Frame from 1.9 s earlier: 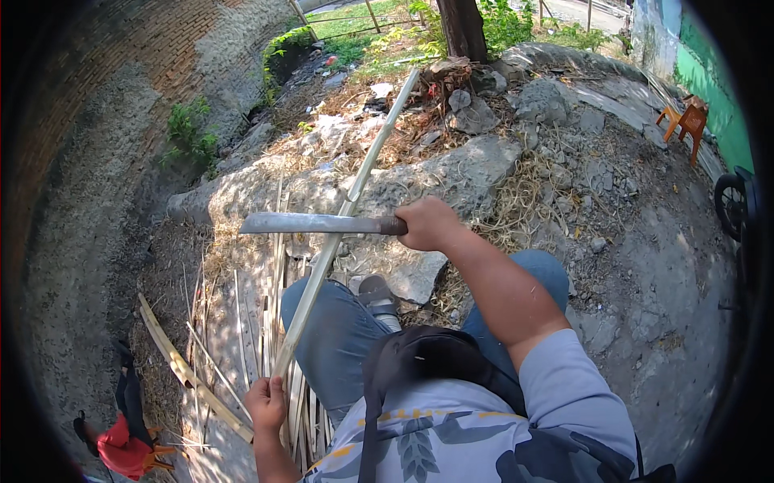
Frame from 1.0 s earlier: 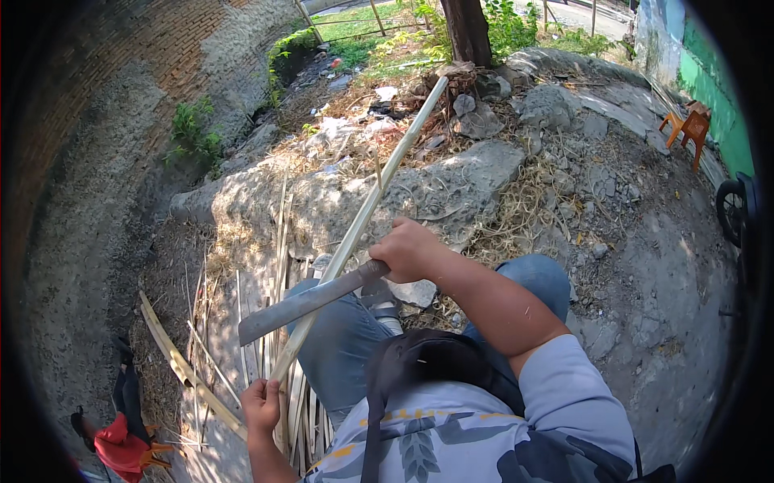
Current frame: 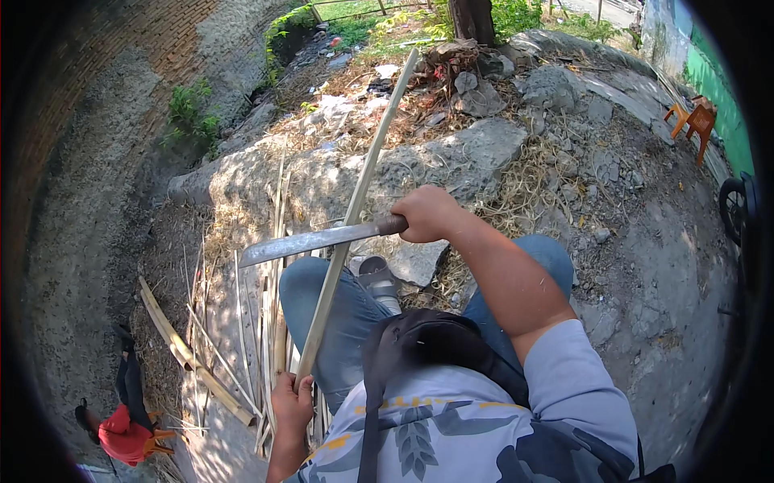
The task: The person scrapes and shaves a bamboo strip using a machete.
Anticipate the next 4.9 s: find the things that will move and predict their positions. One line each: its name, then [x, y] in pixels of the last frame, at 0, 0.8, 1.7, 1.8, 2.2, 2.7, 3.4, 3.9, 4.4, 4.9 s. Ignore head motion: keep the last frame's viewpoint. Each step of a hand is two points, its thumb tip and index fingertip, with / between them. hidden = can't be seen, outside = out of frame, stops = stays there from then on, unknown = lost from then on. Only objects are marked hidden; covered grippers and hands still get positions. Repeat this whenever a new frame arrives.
machete with brown handle: [334, 237] [339, 228] [329, 205] [319, 254] [329, 228] [311, 281] [318, 236] [324, 232] [318, 266] [335, 218]
long pale bamboo strip: [353, 214] [351, 220] [342, 177] [344, 180] [351, 179] [348, 181] [349, 175] [355, 184] [356, 181] [364, 190]
left hand: [307, 376]/[299, 384] [314, 381]/[322, 390] [309, 333]/[311, 341] stops
right hand: [411, 233]/[406, 224] [415, 225]/[414, 218] [409, 215]/[411, 205] [392, 242]/[392, 233] [406, 224]/[404, 217] [381, 260]/[376, 251] [395, 235]/[394, 226] [402, 230]/[401, 221] [391, 251]/[389, 241] [410, 221]/[409, 211]

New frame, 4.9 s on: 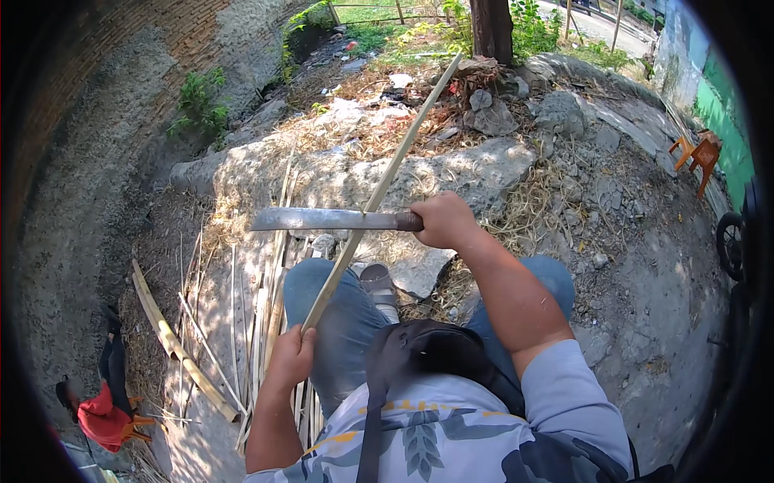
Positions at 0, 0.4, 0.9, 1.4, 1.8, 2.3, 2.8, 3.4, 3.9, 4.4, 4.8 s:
machete with brown handle: [346, 220] [329, 251] [357, 203] [333, 247] [342, 218] [348, 197] [352, 216] [351, 200] [321, 287] [353, 199] [324, 285]
right hand: [421, 230]/[420, 220] [402, 251]/[403, 242] [428, 218]/[430, 212] [409, 244]/[407, 236] [420, 225]/[419, 216] [417, 224]/[420, 215] [423, 227]/[427, 221] [422, 228]/[423, 220] [393, 267]/[389, 259] [425, 219]/[429, 210] [397, 261]/[393, 255]

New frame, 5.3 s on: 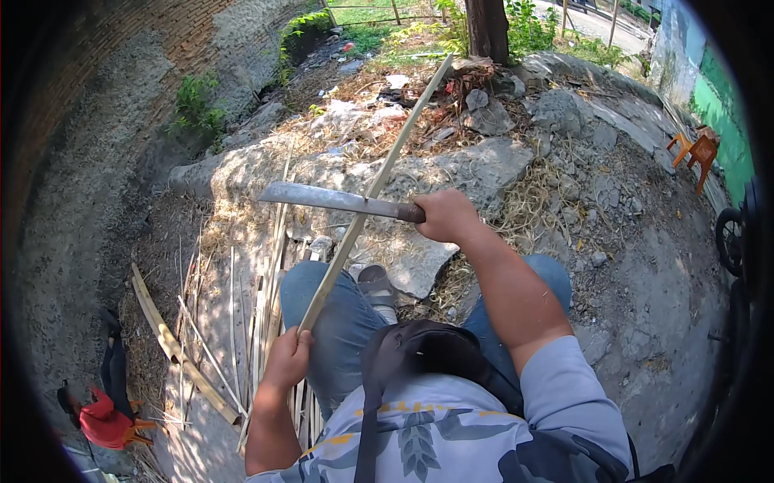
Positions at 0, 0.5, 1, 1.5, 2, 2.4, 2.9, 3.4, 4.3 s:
machete with brown handle: [353, 203] [350, 220] [336, 245] [434, 126] [358, 192] [368, 161] [418, 134] [394, 80] [338, 241]
long pale bamboo strip: [371, 196] [376, 190] [369, 191] [380, 192] [366, 182] [374, 170] [378, 179] [373, 171] [382, 167]
left hand: [306, 332]/[309, 341] [308, 335]/[309, 344] [307, 331]/[308, 340] [309, 333]/[308, 342] [306, 330]/[308, 339] [311, 327]/[314, 332] [320, 318]/[321, 326] [318, 324]/[318, 329] [313, 336]/[314, 340]
right hand: [422, 223]/[424, 215] [427, 220]/[423, 212] [412, 240]/[408, 231] [450, 190]/[458, 190] [418, 225]/[422, 213] [415, 218]/[425, 205] [442, 202]/[453, 189] [422, 160]/[437, 156] [419, 228]/[415, 218]

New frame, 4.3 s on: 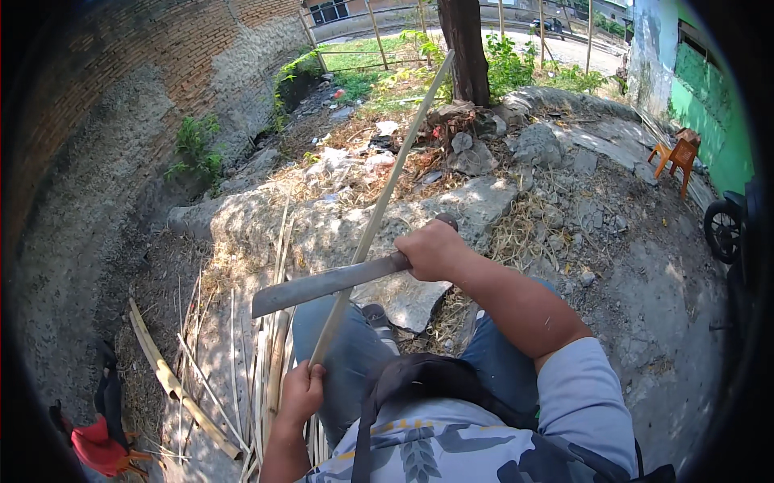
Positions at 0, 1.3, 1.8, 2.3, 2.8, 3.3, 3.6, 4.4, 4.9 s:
machete with brown handle: [341, 279] [355, 242] [359, 237] [371, 214] [371, 222] [363, 247] [354, 284] [344, 316] [347, 284]
long pale bamboo strip: [379, 211] [376, 252] [356, 244] [366, 242] [362, 248] [368, 238] [367, 236] [367, 240] [363, 246]
left hand: [319, 367]/[320, 371] [316, 393]/[320, 404] [316, 402]/[321, 411] [326, 406]/[326, 417] [324, 404]/[327, 418] stops
right hand: [414, 265]/[410, 256] [433, 239]/[432, 229] [440, 238]/[438, 226] [448, 224]/[449, 214] [448, 224]/[448, 216] [439, 243]/[439, 234] [426, 264]/[422, 254] [413, 289]/[408, 282] [420, 281]/[416, 272]

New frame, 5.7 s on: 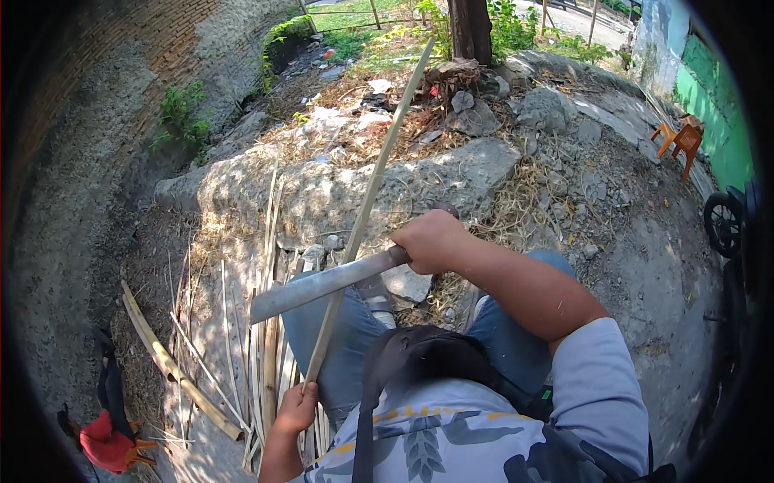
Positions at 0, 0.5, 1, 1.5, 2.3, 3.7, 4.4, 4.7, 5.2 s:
machete with brown handle: [339, 278] [351, 247] [401, 150] [351, 254] [352, 241] [342, 279] [342, 272] [370, 184] [344, 268]
long pale bamboo strip: [364, 213] [369, 222] [377, 225] [369, 219] [366, 213] [373, 220] stops
right hand: [418, 252]/[412, 243] [429, 246]/[424, 238] [452, 200]/[452, 192] [429, 244]/[421, 239] [433, 234]/[425, 227] [421, 253]/[411, 247] [420, 256]/[414, 246] [445, 214]/[440, 205] [423, 240]/[416, 233]

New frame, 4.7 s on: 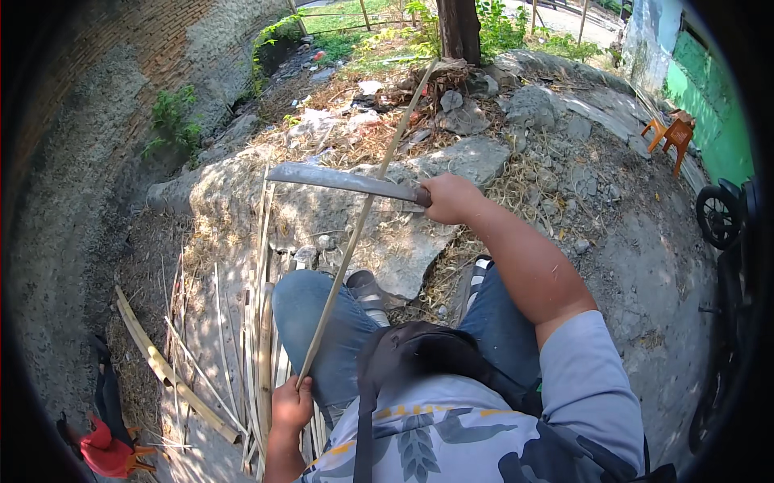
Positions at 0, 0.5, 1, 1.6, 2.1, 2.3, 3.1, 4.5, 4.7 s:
machete with brown handle: [358, 184] [335, 267] [341, 227] [370, 176] [343, 214] [367, 162] [385, 139] [376, 177] [366, 189]
long pale bamboo strip: [360, 221] [365, 223] [365, 218] [368, 223] [365, 212] [364, 213] [369, 216] [373, 215] [372, 209]
right hand: [432, 211]/[427, 202] [411, 237]/[404, 231] [419, 233]/[413, 225] [440, 201]/[434, 194] [422, 213]/[416, 205] [437, 196]/[433, 188] [443, 185]/[440, 177] [445, 187]/[445, 179] [439, 205]/[441, 196]

